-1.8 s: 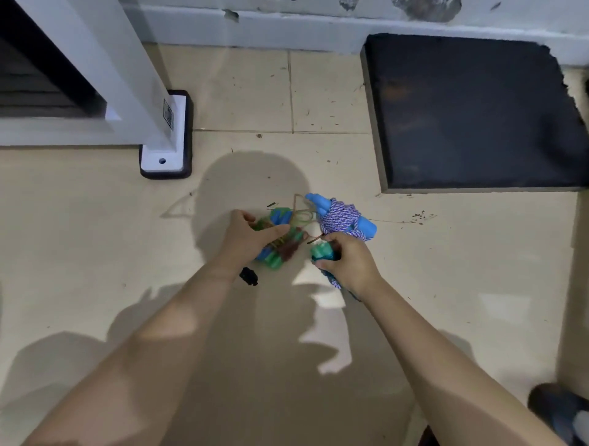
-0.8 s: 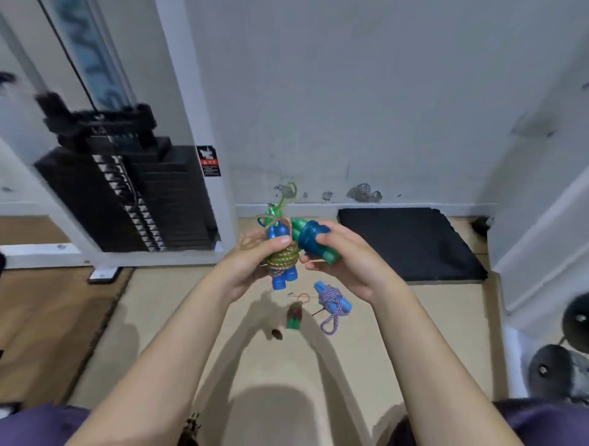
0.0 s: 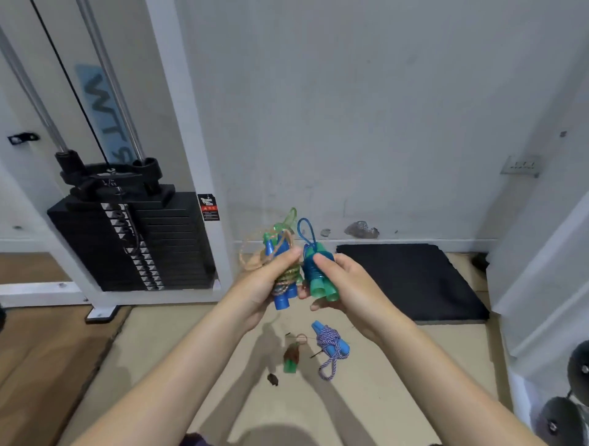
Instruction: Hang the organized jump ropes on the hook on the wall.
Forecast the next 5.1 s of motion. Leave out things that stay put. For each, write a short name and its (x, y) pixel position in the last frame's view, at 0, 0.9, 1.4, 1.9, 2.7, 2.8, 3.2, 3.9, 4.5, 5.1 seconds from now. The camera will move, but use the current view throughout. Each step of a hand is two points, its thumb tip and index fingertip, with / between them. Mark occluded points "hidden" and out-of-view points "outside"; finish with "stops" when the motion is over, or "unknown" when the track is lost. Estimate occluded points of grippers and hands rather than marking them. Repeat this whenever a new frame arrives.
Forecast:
green-handled jump rope with blue cord: (318, 270) (304, 110) outside outside outside outside outside outside stops
blue-handled jump rope with yellow-orange cord: (284, 274) (281, 192) outside outside outside outside outside outside outside outside
all-green jump rope: (275, 239) (270, 97) outside outside outside outside outside outside outside outside
left hand: (305, 252)/(299, 255) (283, 101)/(281, 129) outside outside outside outside outside outside outside outside
right hand: (313, 256)/(310, 264) (283, 97)/(285, 108) outside outside outside outside outside outside outside outside

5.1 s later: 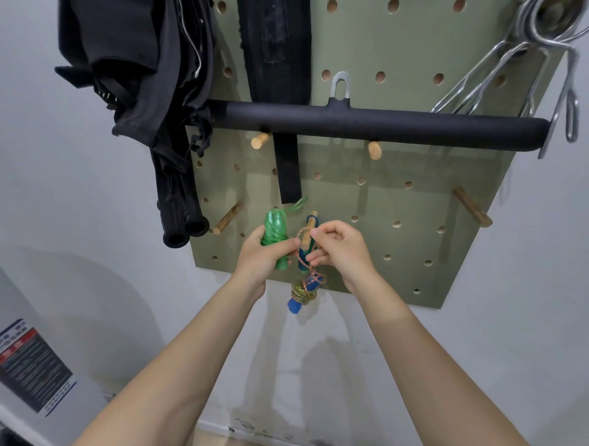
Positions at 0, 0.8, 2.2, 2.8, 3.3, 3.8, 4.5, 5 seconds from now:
blue-handled jump rope with yellow-orange cord: (305, 291) (300, 268) stops
all-green jump rope: (275, 235) (290, 260) (291, 268) (313, 275) stops
left hand: (300, 243)/(287, 238) (307, 244)/(304, 240) (306, 219)/(306, 224) (224, 312)/(226, 318) outside outside outside outside
right hand: (313, 232)/(314, 237) (306, 223)/(307, 231) (315, 215)/(312, 231) (284, 327)/(287, 343) outside outside outside outside

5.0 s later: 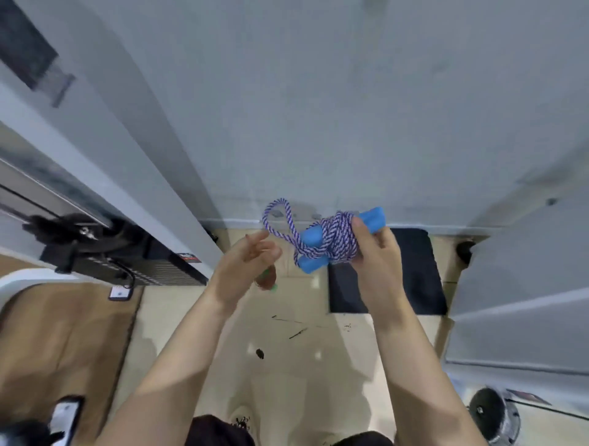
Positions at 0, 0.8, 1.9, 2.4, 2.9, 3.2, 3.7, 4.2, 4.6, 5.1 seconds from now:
green-handled jump rope with red cord: (267, 276) hidden outside outside outside outside outside hidden hidden outside
left hand: (282, 246)/(276, 237) outside/(433, 20) outside outside outside outside outside outside unknown
right hand: (352, 220)/(349, 224) outside outside outside outside outside outside outside outside outside

